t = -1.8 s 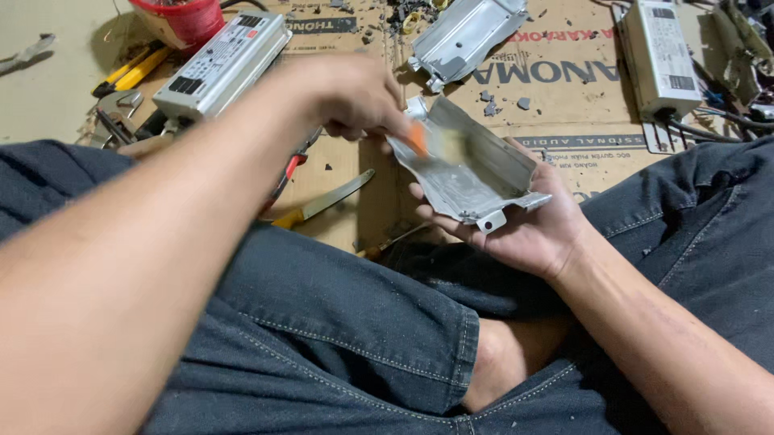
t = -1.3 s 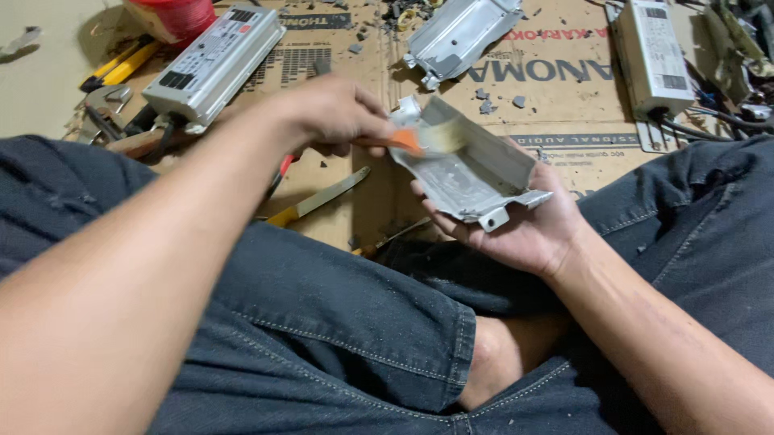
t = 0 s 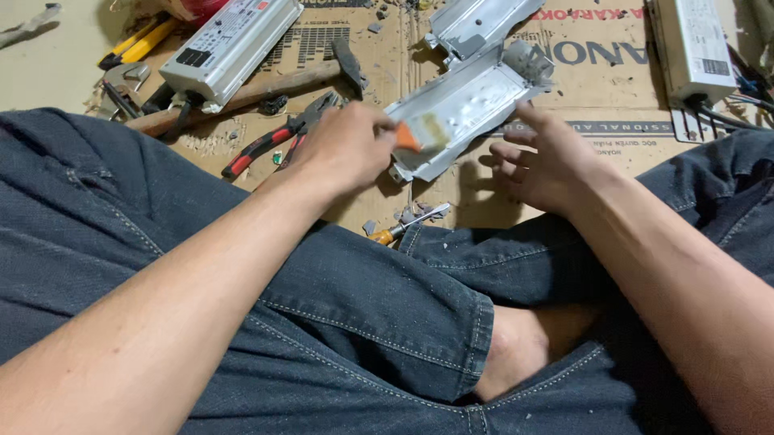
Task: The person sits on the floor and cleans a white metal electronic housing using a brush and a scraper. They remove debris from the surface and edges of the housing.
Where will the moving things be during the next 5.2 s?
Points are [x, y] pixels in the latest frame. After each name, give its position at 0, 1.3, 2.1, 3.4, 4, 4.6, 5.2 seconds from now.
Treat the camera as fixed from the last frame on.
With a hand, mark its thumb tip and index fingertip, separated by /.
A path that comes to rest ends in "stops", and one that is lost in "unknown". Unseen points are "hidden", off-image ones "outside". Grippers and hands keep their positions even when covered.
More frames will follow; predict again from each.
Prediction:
white metal housing being cleaned: [472, 106] [441, 170] [431, 194] [434, 176] [444, 181] [442, 188] [439, 191]
orange-handled paintbrush: [408, 137] [343, 98] stops
yellow-handled knife: hidden [307, 192] hidden [399, 174] [425, 182] hidden hidden
left hand: [377, 153]/[386, 152] [346, 110]/[347, 107] [435, 137]/[433, 130] [423, 146]/[428, 145] [440, 146]/[434, 145] [432, 135]/[431, 139] [429, 140]/[431, 143]
right hand: [520, 97]/[504, 135] [476, 147]/[462, 157] [464, 158]/[468, 145] [458, 165]/[473, 134] [451, 156]/[468, 139] [454, 163]/[469, 141] [455, 164]/[470, 140]

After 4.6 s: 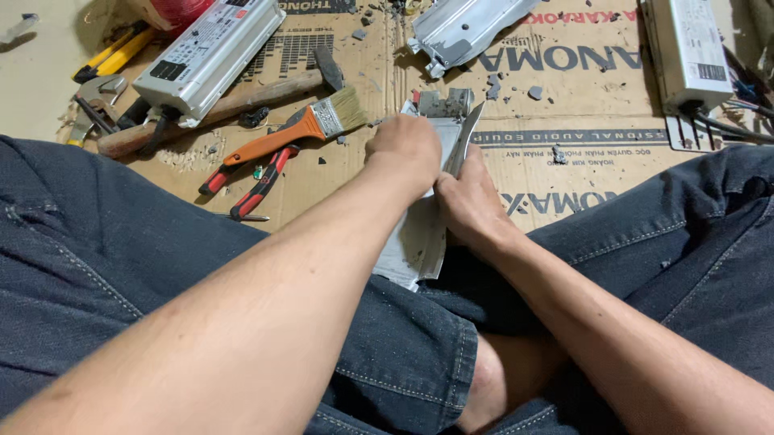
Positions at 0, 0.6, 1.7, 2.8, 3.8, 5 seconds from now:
white metal housing being cleaned: [428, 203] [426, 206] [418, 201] [428, 213] [464, 136] [458, 131]
yellow-handled knife: hidden hidden hidden [438, 171] [202, 132] [299, 81]
left hand: [418, 146]/[419, 150] [416, 151]/[419, 153] [453, 162]/[444, 159] [432, 138]/[440, 137] [333, 130]/[349, 135] [377, 186]/[357, 158]
right hand: [439, 179]/[456, 153] [441, 179]/[457, 152] [439, 185]/[451, 155] [442, 167]/[446, 162] [469, 100]/[461, 108] [422, 183]/[416, 167]

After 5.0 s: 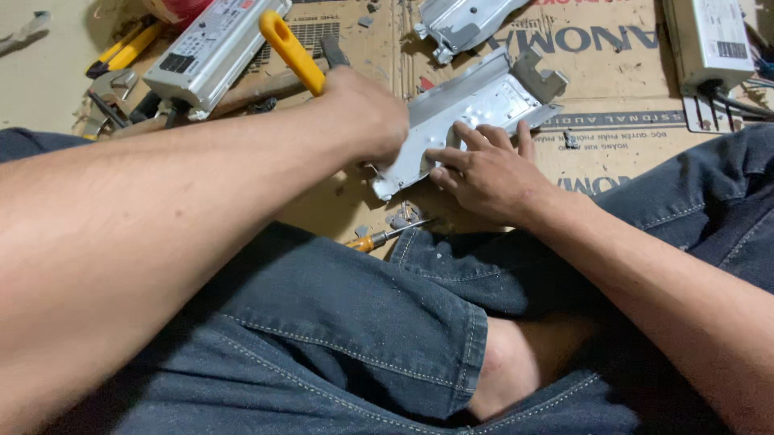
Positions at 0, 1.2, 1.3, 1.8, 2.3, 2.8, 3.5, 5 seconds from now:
white metal housing being cleaned: [466, 116] [456, 120] [456, 117] [456, 120] [449, 123] stops
yellow-handled knife: [305, 68] [256, 88] [252, 92] [282, 75] [206, 99] [248, 87] [283, 123] [294, 125]
left hand: [384, 173]/[364, 145] [336, 130]/[329, 142] [341, 136]/[329, 148] [345, 123]/[350, 130] [357, 158]/[322, 165] [351, 139]/[331, 145] [384, 182]/[375, 177] [382, 173]/[375, 179]
right hand: [429, 169]/[424, 154] [425, 169]/[422, 159] [424, 170]/[422, 159] [423, 174]/[421, 161] [418, 176]/[419, 166] stops

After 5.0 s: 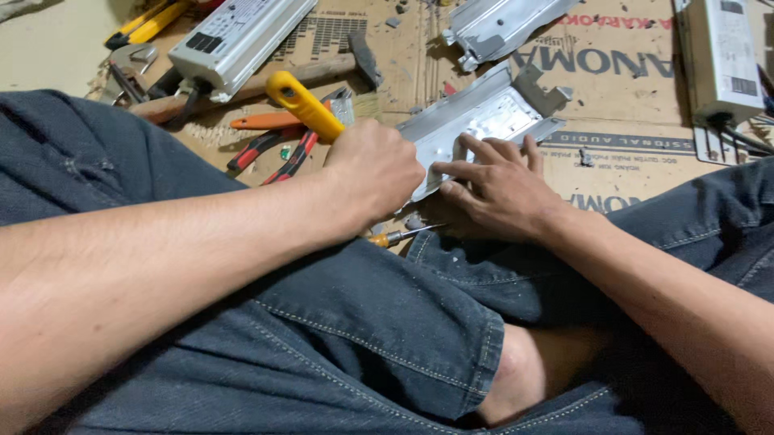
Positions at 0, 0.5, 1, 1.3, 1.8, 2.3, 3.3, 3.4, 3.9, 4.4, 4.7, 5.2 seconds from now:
white metal housing being cleaned: [472, 127] [468, 134] [471, 129] [476, 127] [472, 132] [473, 135] [474, 132] [477, 129] [484, 141] stops
yellow-handled knife: [318, 117] [308, 118] [300, 121] [333, 156] [287, 131] [298, 136] [300, 130] [287, 145] [234, 133] [256, 126] [249, 131] [278, 124]
left hand: [400, 174]/[392, 178] [395, 191]/[383, 189] [391, 187]/[381, 184] [438, 187]/[425, 183] [368, 173]/[366, 180] [378, 172]/[378, 181] [383, 178]/[378, 177] [370, 174]/[372, 176] [357, 163]/[343, 170] [359, 176]/[347, 184] [367, 185]/[343, 181] [370, 176]/[359, 180]
right hand: [437, 182]/[433, 167] [437, 189]/[429, 173] [435, 187]/[431, 170] [436, 190]/[434, 180] [436, 183]/[431, 172] [434, 186]/[428, 174] [433, 181]/[429, 170] [432, 179]/[430, 168] [415, 195]/[420, 170] stops

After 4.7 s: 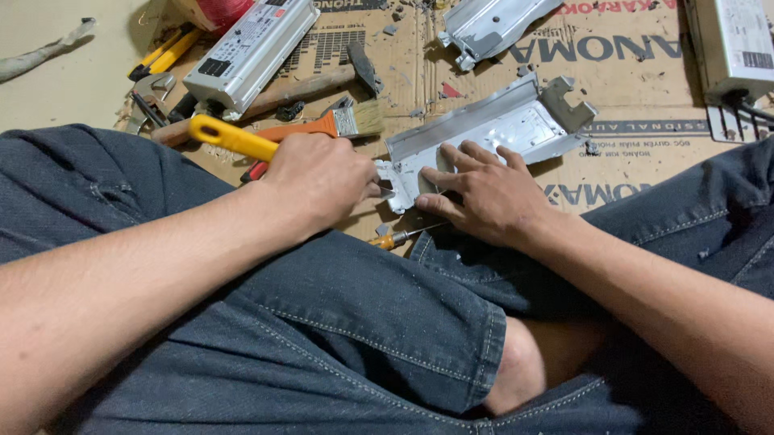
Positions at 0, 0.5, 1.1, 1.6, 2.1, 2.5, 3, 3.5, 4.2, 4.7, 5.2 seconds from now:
yellow-handled knife: [254, 145] [281, 137] [294, 144] [288, 145] [282, 146] [295, 189] [290, 184] [283, 181] [286, 175] [284, 78] [303, 58]
left hand: [368, 189]/[345, 187] [372, 180]/[362, 185] [380, 189]/[373, 195] [378, 177]/[371, 187] [367, 185]/[365, 191] [379, 180]/[380, 186] [377, 184]/[378, 188] [366, 175]/[368, 184] [369, 166]/[370, 173] [372, 162]/[348, 153] [366, 158]/[349, 144]

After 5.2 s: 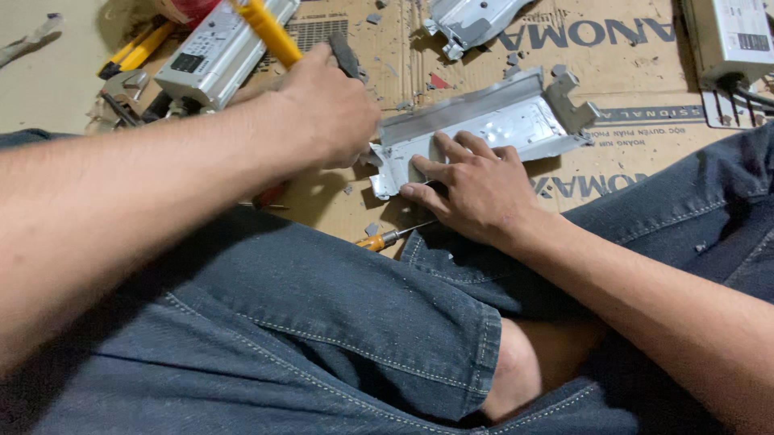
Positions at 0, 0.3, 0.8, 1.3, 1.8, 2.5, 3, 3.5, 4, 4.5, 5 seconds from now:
white metal housing being cleaned: [479, 127] [465, 131] [465, 131] [465, 131] [465, 131] [481, 132] [495, 130] stops
yellow-handled knife: [281, 45] [364, 188] [468, 212] [475, 257] [411, 174] [362, 142] [253, 132] [263, 131] [290, 152] [276, 149] [261, 158]
left hand: [352, 152]/[334, 137] [426, 96]/[446, 124] [401, 141]/[392, 150] [354, 177]/[350, 191] [394, 90]/[394, 131] [326, 169]/[359, 145] [357, 163]/[336, 167] [359, 171]/[349, 179] [378, 179]/[377, 186] [367, 162]/[367, 173] [378, 178]/[369, 182]
right hand: [403, 191]/[410, 163] [438, 105]/[430, 154] [410, 121]/[401, 133] [390, 181]/[397, 188] [429, 71]/[408, 72] [426, 187]/[451, 176] [431, 187]/[460, 181] [430, 188]/[460, 179] [432, 184]/[456, 181] [438, 176]/[458, 176] [431, 181]/[460, 178]

